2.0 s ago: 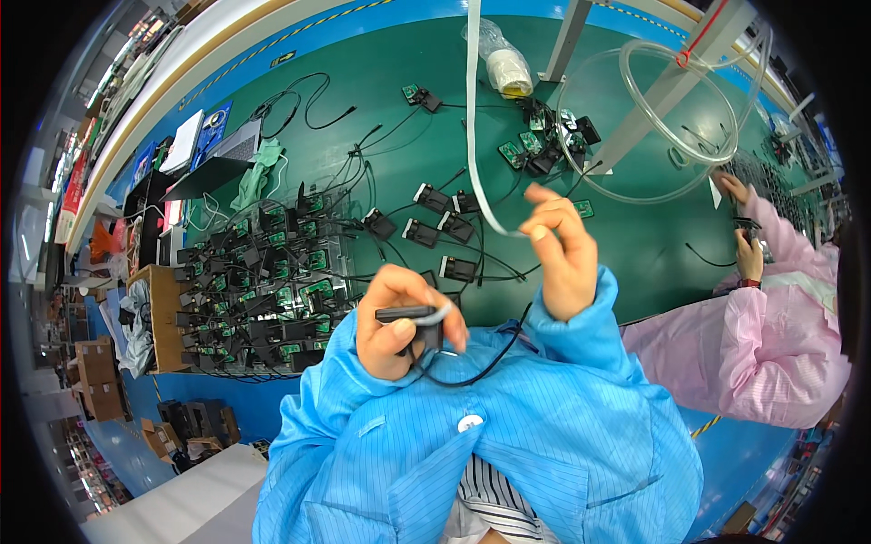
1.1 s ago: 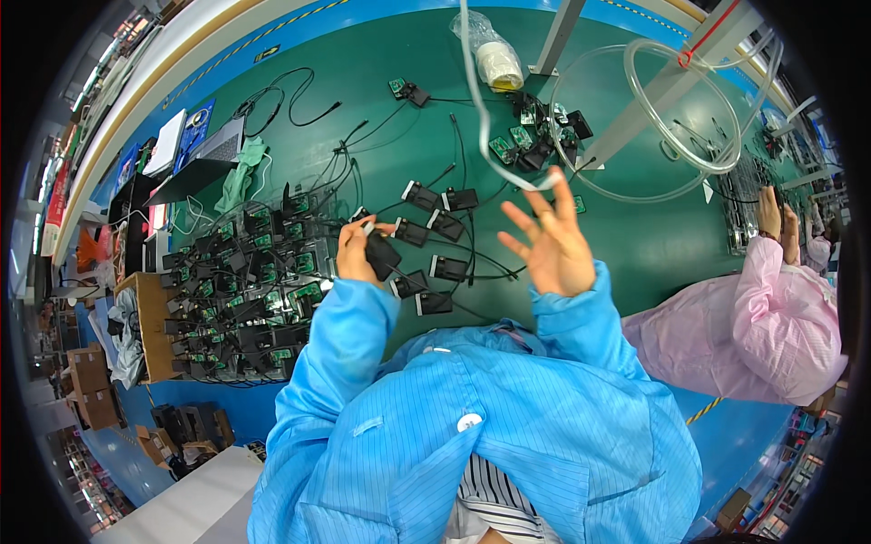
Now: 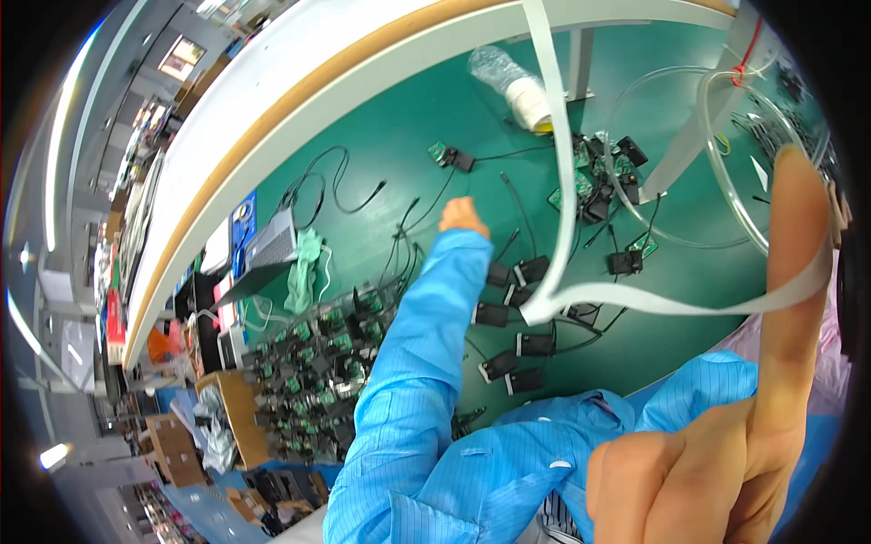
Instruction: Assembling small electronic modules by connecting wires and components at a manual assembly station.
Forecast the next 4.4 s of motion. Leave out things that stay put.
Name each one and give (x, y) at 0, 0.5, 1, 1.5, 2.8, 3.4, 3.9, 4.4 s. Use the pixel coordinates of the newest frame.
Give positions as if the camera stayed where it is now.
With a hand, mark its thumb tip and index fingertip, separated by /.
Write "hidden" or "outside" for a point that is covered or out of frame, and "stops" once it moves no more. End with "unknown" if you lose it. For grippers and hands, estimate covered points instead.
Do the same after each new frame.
black electronic module with cable: (455, 158) (415, 193) (450, 235) (507, 479) (526, 428) (489, 473) stops
long white tape strip: (566, 204) (494, 182) (664, 439) (537, 180) (531, 208) (467, 200) (457, 211) (459, 210)
left hand: (473, 220)/(470, 211) (409, 220)/(407, 219) (382, 237)/(392, 228) (382, 393)/(403, 378) (513, 400)/(502, 397) (471, 444)/(459, 449) (470, 458)/(446, 442) (470, 461)/(446, 443)
right hand: (656, 429)/(599, 145) (710, 488)/(641, 77) outside/(766, 283) (579, 377)/(568, 258) (518, 392)/(502, 322) (482, 447)/(456, 379) (479, 452)/(449, 390) (477, 451)/(450, 392)

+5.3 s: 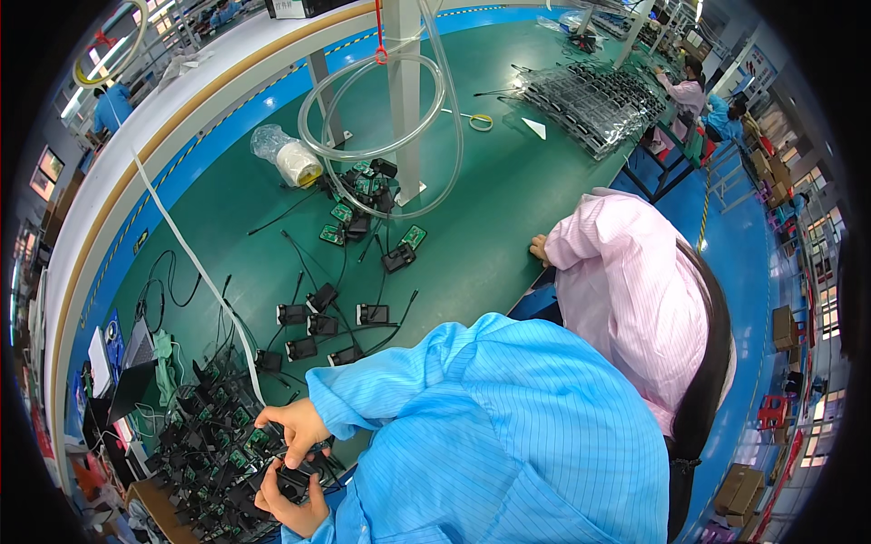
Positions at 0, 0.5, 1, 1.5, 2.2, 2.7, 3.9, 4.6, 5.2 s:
black electronic module with cable: (293, 481) (291, 478) (288, 440) (294, 424) (303, 406) hidden hidden hidden hidden
long white tape strip: (205, 272) (208, 266) (240, 241) (233, 248) (238, 273) hidden hidden hidden hidden
right hand: (295, 466)/(263, 426) (293, 461)/(263, 418) (299, 425)/(285, 360) (321, 430)/(302, 363) (324, 436)/(304, 375) (343, 444)/(378, 372) (320, 481)/(347, 428) (346, 491)/(352, 437) (348, 472)/(362, 403)

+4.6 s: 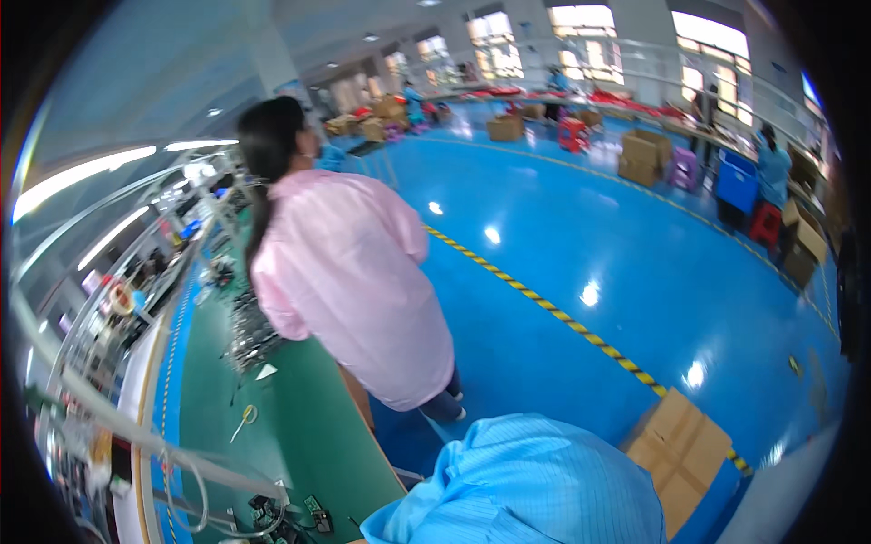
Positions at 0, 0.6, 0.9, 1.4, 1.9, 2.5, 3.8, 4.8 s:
left hand: outside (341, 535)/(307, 530) outside outside outside outside outside outside

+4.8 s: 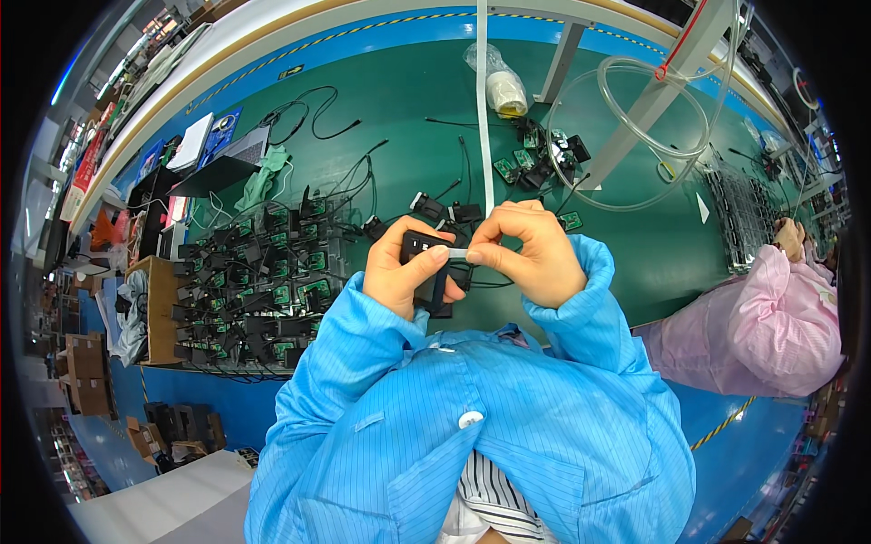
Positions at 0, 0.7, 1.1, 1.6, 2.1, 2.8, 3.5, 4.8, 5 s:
black electronic module with cable: (426, 267) (458, 295) (451, 294) (447, 301) (435, 302) (453, 350) (381, 199) (409, 200) hidden
black electronic module with cable: (569, 220) (569, 220) (569, 220) (569, 220) (569, 220) (569, 220) (569, 220) (434, 268) (404, 281)
long white tape strip: (483, 122) (489, 127) (525, 133) (513, 128) (578, 98) (441, 140) (527, 135) (528, 126) (469, 112)
left hand: (444, 253)/(440, 238) (447, 274)/(477, 265) (431, 266)/(463, 260) (438, 269)/(461, 272) (416, 297)/(433, 241) (452, 361)/(489, 321) (370, 192)/(371, 185) (390, 236)/(396, 198) (342, 239)/(371, 188)
right hand: (473, 259)/(470, 241) (464, 276)/(462, 264) (484, 276)/(492, 278) (487, 278)/(487, 284) (483, 300)/(547, 182) (450, 329)/(425, 249) (610, 288)/(614, 244) (622, 279)/(623, 220) (477, 269)/(463, 208)

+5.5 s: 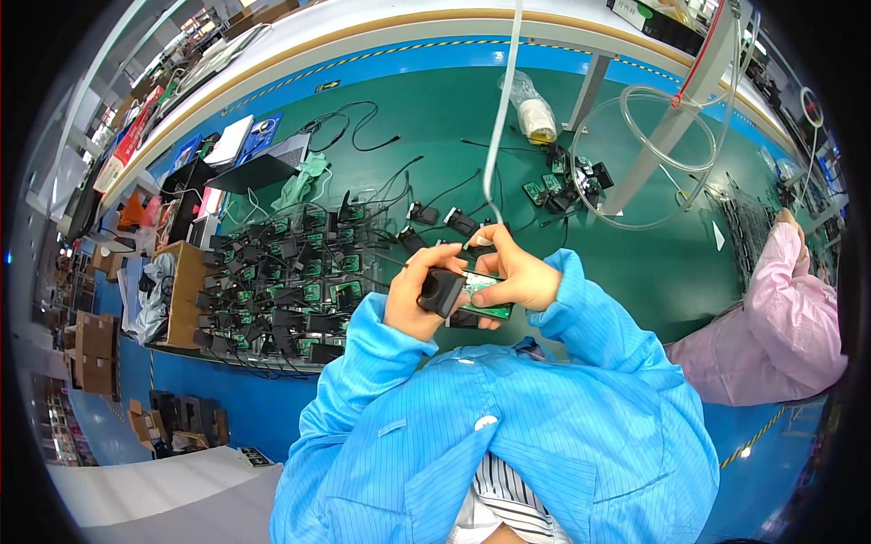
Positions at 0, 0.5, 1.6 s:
black electronic module with cable: (453, 292) (465, 255) (471, 258)
long white tape strip: (501, 122) (524, 121) (527, 127)
left hand: (467, 300)/(457, 244) (462, 254)/(435, 213) (462, 250)/(457, 227)
right hand: (482, 298)/(473, 248) (480, 275)/(493, 245) (475, 316)/(499, 277)

